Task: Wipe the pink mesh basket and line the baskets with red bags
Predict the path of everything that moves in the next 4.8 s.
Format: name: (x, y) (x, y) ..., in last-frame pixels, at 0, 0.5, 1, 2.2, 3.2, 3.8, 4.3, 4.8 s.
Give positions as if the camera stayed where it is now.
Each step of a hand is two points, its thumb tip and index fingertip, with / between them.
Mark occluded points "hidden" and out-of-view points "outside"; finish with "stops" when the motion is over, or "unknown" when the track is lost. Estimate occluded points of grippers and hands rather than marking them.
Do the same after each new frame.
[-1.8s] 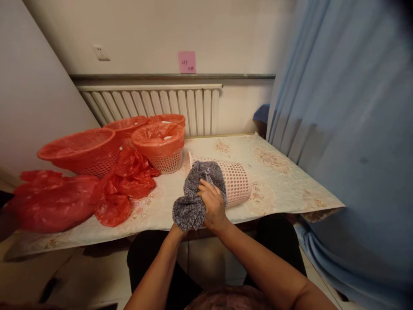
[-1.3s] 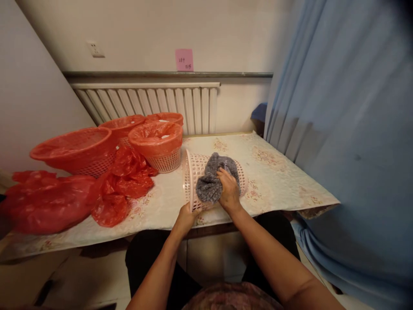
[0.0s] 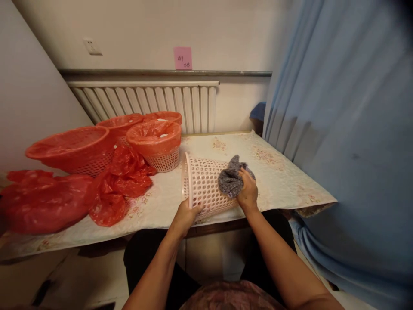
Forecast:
pink mesh basket: (212, 185) (211, 182) (212, 182) (212, 180) (202, 182) (221, 185) (212, 185) (209, 185)
gray cleaning cloth: (235, 177) (218, 187) (208, 180) (214, 178) (226, 186) (253, 160) (212, 166) (223, 165)
left hand: (204, 205)/(204, 200) (204, 201)/(203, 198) (199, 200)/(199, 196) (196, 201)/(196, 198) unknown
right hand: (237, 180)/(235, 173) (219, 193)/(214, 189) (211, 186)/(205, 182) (216, 184)/(211, 178) (232, 189)/(230, 178) (253, 162)/(255, 155) (208, 179)/(195, 169) (220, 169)/(216, 167)

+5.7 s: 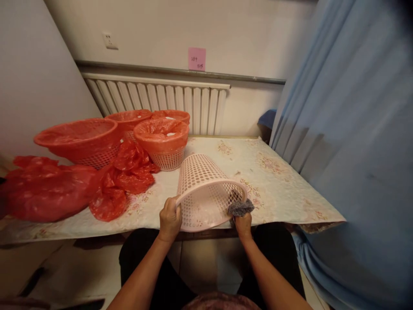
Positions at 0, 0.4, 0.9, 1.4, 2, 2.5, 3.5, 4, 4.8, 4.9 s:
pink mesh basket: (206, 192) (211, 189) (210, 191) (209, 191) (211, 190) (210, 183) (223, 189) (222, 190) (232, 191) (233, 189)
gray cleaning cloth: (240, 208) (236, 173) (229, 176) (239, 214) (226, 192) (207, 203) (220, 204) (216, 206) (226, 206) (224, 205)
left hand: (176, 204)/(181, 199) (184, 205)/(176, 192) (187, 197)/(197, 181) (177, 203)/(185, 186) (190, 209)/(190, 192) (193, 217)/(196, 215) (204, 208)/(202, 211) (207, 227)/(206, 224) (213, 222)/(211, 222) (213, 226)/(212, 223)
right hand: (237, 207)/(235, 204) (237, 176)/(231, 172) (233, 179)/(227, 174) (236, 211)/(232, 209) (230, 187)/(231, 175) (208, 213)/(200, 207) (223, 209)/(217, 208) (220, 213)/(212, 207) (233, 210)/(227, 206) (231, 210)/(224, 206)

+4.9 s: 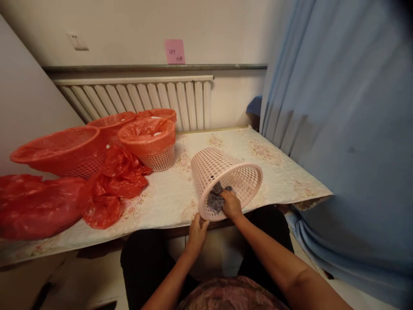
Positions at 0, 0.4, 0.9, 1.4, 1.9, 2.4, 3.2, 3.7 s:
pink mesh basket: (223, 181) (222, 184) (228, 182) (228, 178) (225, 176) (211, 171) (212, 172) (215, 175)
gray cleaning cloth: (217, 197) (206, 203) (223, 198) (220, 194) (215, 194) (211, 180) (205, 186) (202, 184)
left hand: (208, 219)/(207, 216) (195, 211)/(197, 214) (210, 218)/(209, 220) (212, 210)/(212, 211) (203, 201)/(204, 206) (190, 193)/(189, 197) (186, 192)/(187, 194) (194, 195)/(192, 192)
right hand: (225, 202)/(218, 198) (211, 210)/(204, 203) (229, 200)/(222, 194) (223, 196)/(217, 188) (210, 184)/(208, 180) (216, 188)/(213, 186) (208, 186)/(203, 178) (208, 185)/(199, 176)

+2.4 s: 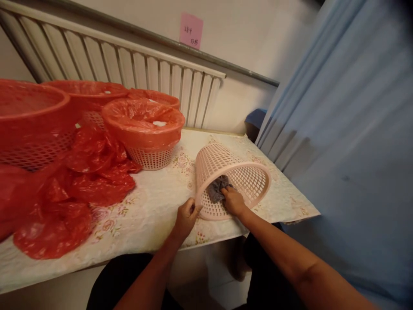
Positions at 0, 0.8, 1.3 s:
gray cleaning cloth: (218, 189) (210, 195) (208, 193)
left hand: (202, 206)/(198, 211) (196, 203)/(195, 207) (201, 207)/(196, 202)
right hand: (224, 200)/(220, 196) (214, 195)/(208, 185) (216, 195)/(205, 182)

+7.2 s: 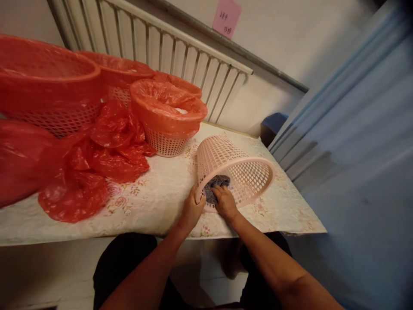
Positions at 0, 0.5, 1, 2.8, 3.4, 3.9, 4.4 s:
pink mesh basket: (231, 172) (235, 175) (258, 191) (281, 207) (279, 205) (277, 204) (274, 203)
gray cleaning cloth: (216, 188) (217, 189) (231, 196) (239, 197) (237, 203) (235, 208) (234, 209)
left hand: (205, 198)/(199, 185) (211, 210)/(212, 208) (234, 212)/(229, 213) (261, 242)/(259, 243) (257, 233)/(257, 236) (260, 232)/(260, 234) (257, 233)/(255, 235)
right hand: (218, 199)/(211, 189) (212, 201)/(207, 195) (239, 209)/(229, 202) (234, 192)/(231, 186) unknown

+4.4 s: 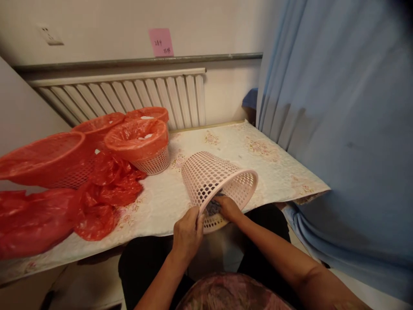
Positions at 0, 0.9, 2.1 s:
pink mesh basket: (217, 187) (217, 188) (209, 186)
left hand: (201, 214)/(201, 216) (205, 229)/(203, 225) (196, 202)/(196, 202)

